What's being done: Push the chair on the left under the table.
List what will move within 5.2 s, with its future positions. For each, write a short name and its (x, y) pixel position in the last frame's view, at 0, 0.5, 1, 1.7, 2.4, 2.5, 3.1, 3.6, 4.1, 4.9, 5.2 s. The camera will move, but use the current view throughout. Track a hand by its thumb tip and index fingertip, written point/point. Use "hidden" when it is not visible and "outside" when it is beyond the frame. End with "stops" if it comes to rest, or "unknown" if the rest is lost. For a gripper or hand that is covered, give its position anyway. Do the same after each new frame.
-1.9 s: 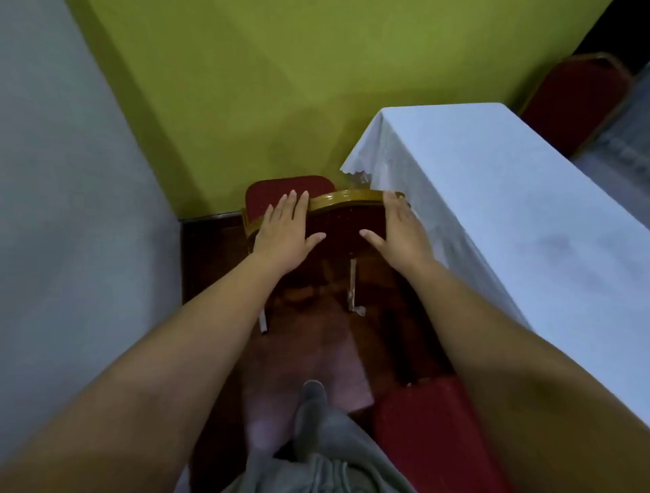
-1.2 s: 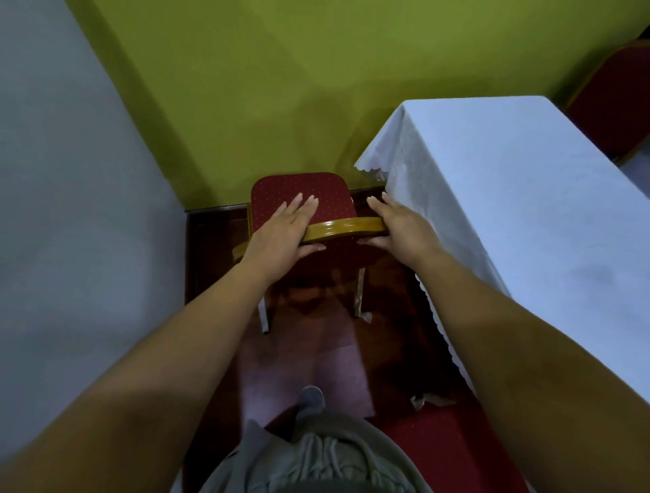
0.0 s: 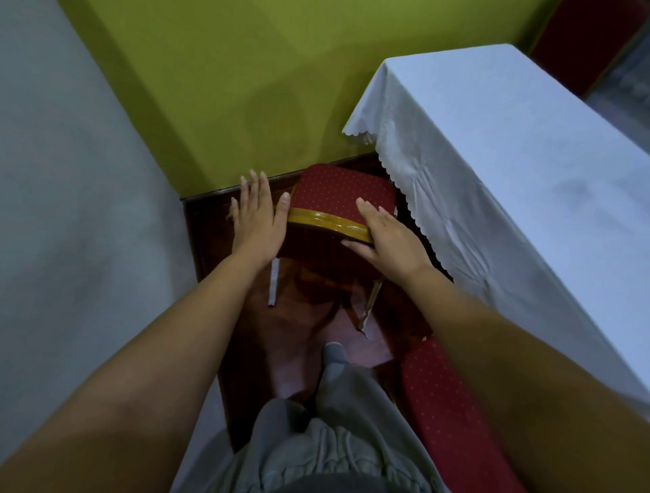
red padded chair with gold frame: (327, 229) (332, 240) (353, 230) (385, 212) (391, 233) (392, 232) (378, 217) (384, 205) (390, 193) (378, 182) (376, 184)
left hand: (284, 195)/(260, 173) (281, 191)/(267, 170) (320, 164)/(310, 144) (367, 116)/(360, 102) (352, 107)/(358, 98) (352, 105)/(359, 95) (355, 90)/(360, 80) (367, 75)/(371, 68) (381, 63)/(386, 56) (371, 56)/(378, 50) (368, 61)/(374, 53)
right hand: (346, 240)/(362, 195) (337, 256)/(360, 225) (361, 228)/(398, 193) (396, 169)/(429, 151) (372, 171)/(405, 152) (371, 165)/(408, 149) (365, 138)/(403, 127) (378, 121)/(413, 111) (394, 108)/(428, 93) (377, 97)/(397, 92) (377, 101)/(397, 95)

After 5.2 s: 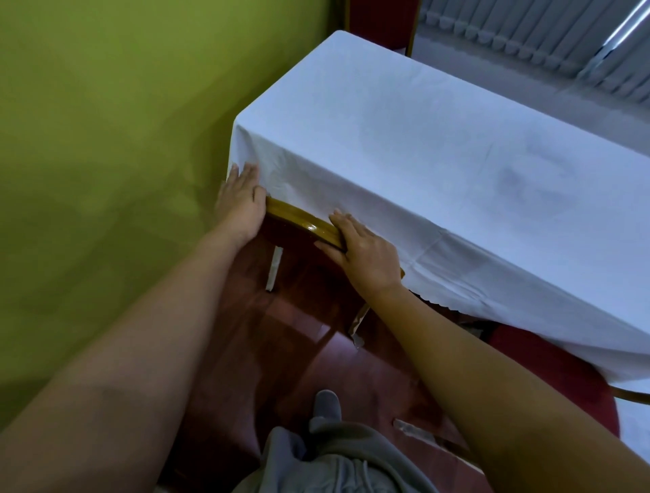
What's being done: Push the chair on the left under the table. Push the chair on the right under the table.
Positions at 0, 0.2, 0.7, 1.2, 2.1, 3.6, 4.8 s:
red padded chair with gold frame: (559, 371) (559, 371) (559, 371) (559, 371) (559, 371) outside outside
left hand: (257, 182)/(251, 161) (257, 183)/(253, 161) (289, 208)/(267, 180) (344, 294)/(325, 246) outside/(639, 444) outside outside
right hand: (319, 244)/(335, 217) (319, 242)/(337, 211) (334, 258)/(353, 217) (406, 357)/(426, 313) outside outside outside

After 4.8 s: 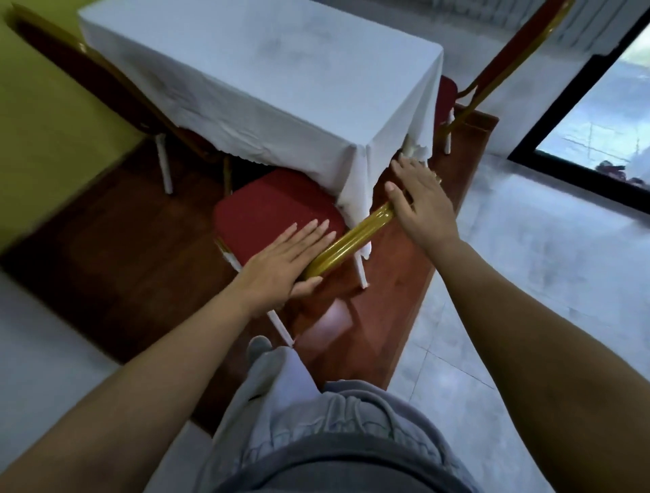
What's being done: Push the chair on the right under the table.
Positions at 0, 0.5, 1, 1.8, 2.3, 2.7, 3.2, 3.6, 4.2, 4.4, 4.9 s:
red padded chair with gold frame: (310, 234) (259, 228) (258, 224) (242, 239) (241, 240) (245, 220) (245, 209) (250, 198) (255, 190) (260, 191) (259, 186)
left hand: (320, 274)/(329, 233) (168, 255)/(157, 221) (183, 221)/(157, 196) (106, 243)/(80, 228) (96, 231)/(77, 212) (100, 180)/(85, 162) (78, 134)/(75, 117) (89, 105)/(85, 91) (109, 87)/(108, 73) (115, 88)/(112, 76) (117, 85)/(111, 70)
right hand: (388, 183)/(393, 161) (256, 216)/(261, 173) (256, 222)/(261, 182) (221, 267)/(217, 228) (209, 267)/(208, 223) (192, 220)/(198, 181) (148, 181)/(164, 148) (151, 153)/(171, 122) (164, 128)/(189, 103) (169, 128)/(195, 105) (172, 122)/(200, 99)

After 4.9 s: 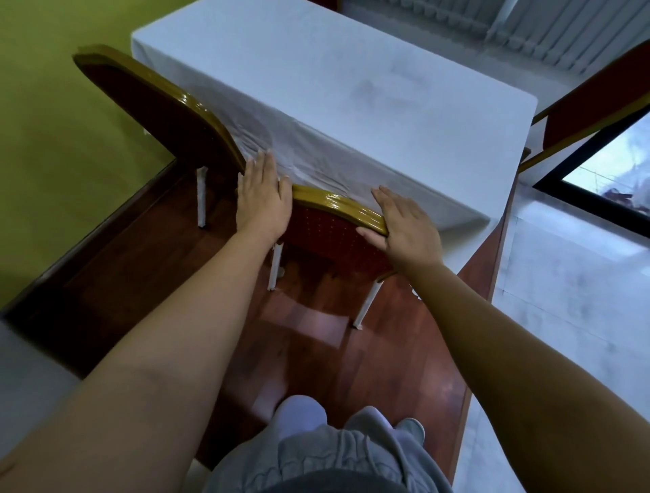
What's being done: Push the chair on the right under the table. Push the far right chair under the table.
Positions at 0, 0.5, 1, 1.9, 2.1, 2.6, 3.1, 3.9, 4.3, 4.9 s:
red padded chair with gold frame: (327, 232) (321, 227) (331, 237) (294, 234) (294, 234) (294, 234) hidden hidden hidden hidden
red padded chair with gold frame: (569, 117) (569, 117) (569, 117) (569, 117) (569, 117) (569, 117) (569, 117) (586, 94) (587, 93) (570, 83)
left hand: (282, 173)/(265, 149) (280, 167)/(265, 144) (379, 199)/(361, 164) (576, 264)/(556, 235) (586, 242)/(569, 217) (616, 152)/(602, 135) (626, 112)/(613, 95) outside outside outside/(643, 55)
right hand: (358, 225)/(377, 190) (356, 222)/(378, 189) (425, 252)/(436, 219) (623, 283)/(639, 263) (636, 260)/outside outside outside outside outside outside

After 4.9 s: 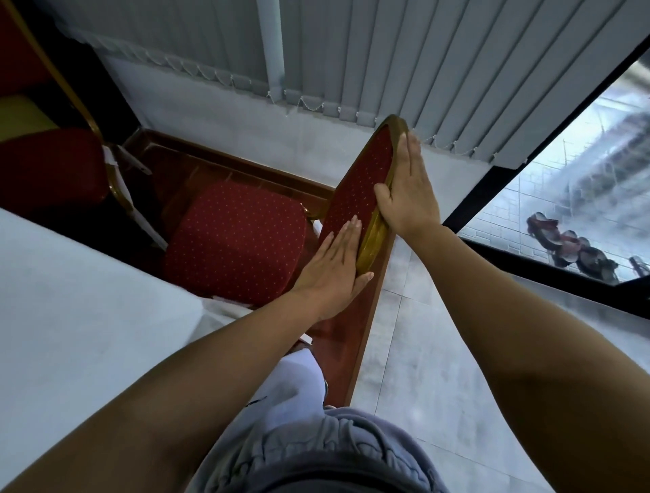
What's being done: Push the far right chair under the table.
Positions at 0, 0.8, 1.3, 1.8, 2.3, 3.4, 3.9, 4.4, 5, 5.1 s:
red padded chair with gold frame: (297, 234) (272, 176) (298, 169) (289, 164) (240, 152) (268, 135) (244, 138) (200, 145) (204, 125) (206, 124)
left hand: (371, 267)/(355, 220) (340, 175)/(318, 138) (390, 143)/(363, 107) (377, 130)/(352, 96) (314, 124)/(288, 94) (350, 75)/(315, 57) (318, 88)/(281, 67) (253, 71)/(219, 62) (253, 48)/(221, 40) (255, 47)/(224, 40)
right hand: (380, 180)/(406, 134) (326, 84)/(334, 56) (360, 62)/(360, 33) (339, 52)/(339, 21) (270, 42)/(268, 18) (278, 5)/outside (237, 21)/(222, 12) (176, 29)/(153, 19) (176, 17)/(154, 15) (178, 15)/(155, 14)

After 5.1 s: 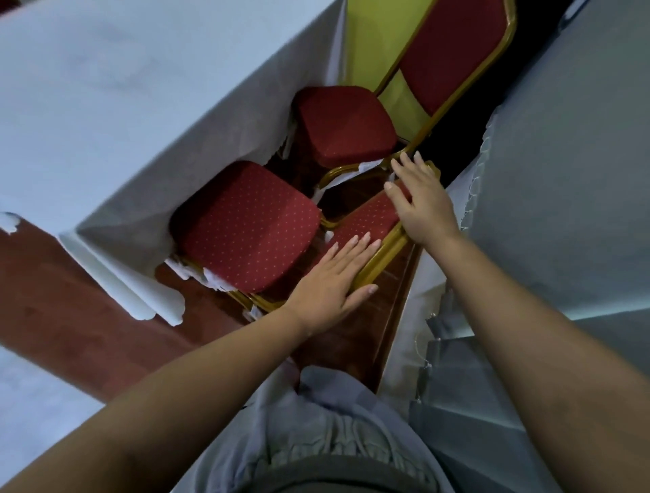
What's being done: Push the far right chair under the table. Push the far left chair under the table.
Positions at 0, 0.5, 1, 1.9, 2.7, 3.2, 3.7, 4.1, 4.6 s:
red padded chair with gold frame: (303, 232) (289, 221) (268, 203) (270, 191) (253, 184) (237, 196) stops
left hand: (374, 283)/(374, 240) (340, 262)/(340, 221) (279, 201)/(275, 170) (312, 161)/(293, 135) (273, 127)/(252, 111) (325, 98)/(301, 73) (380, 87)/(361, 65) (395, 56)/(382, 39) (404, 45)/(393, 28)
right hand: (388, 180)/(394, 159) (351, 167)/(361, 143) (294, 119)/(302, 99) (317, 106)/(309, 95) (284, 75)/(276, 63) (351, 97)/(348, 77) (407, 91)/(413, 71) (428, 65)/(437, 45) (457, 35)/(468, 16)

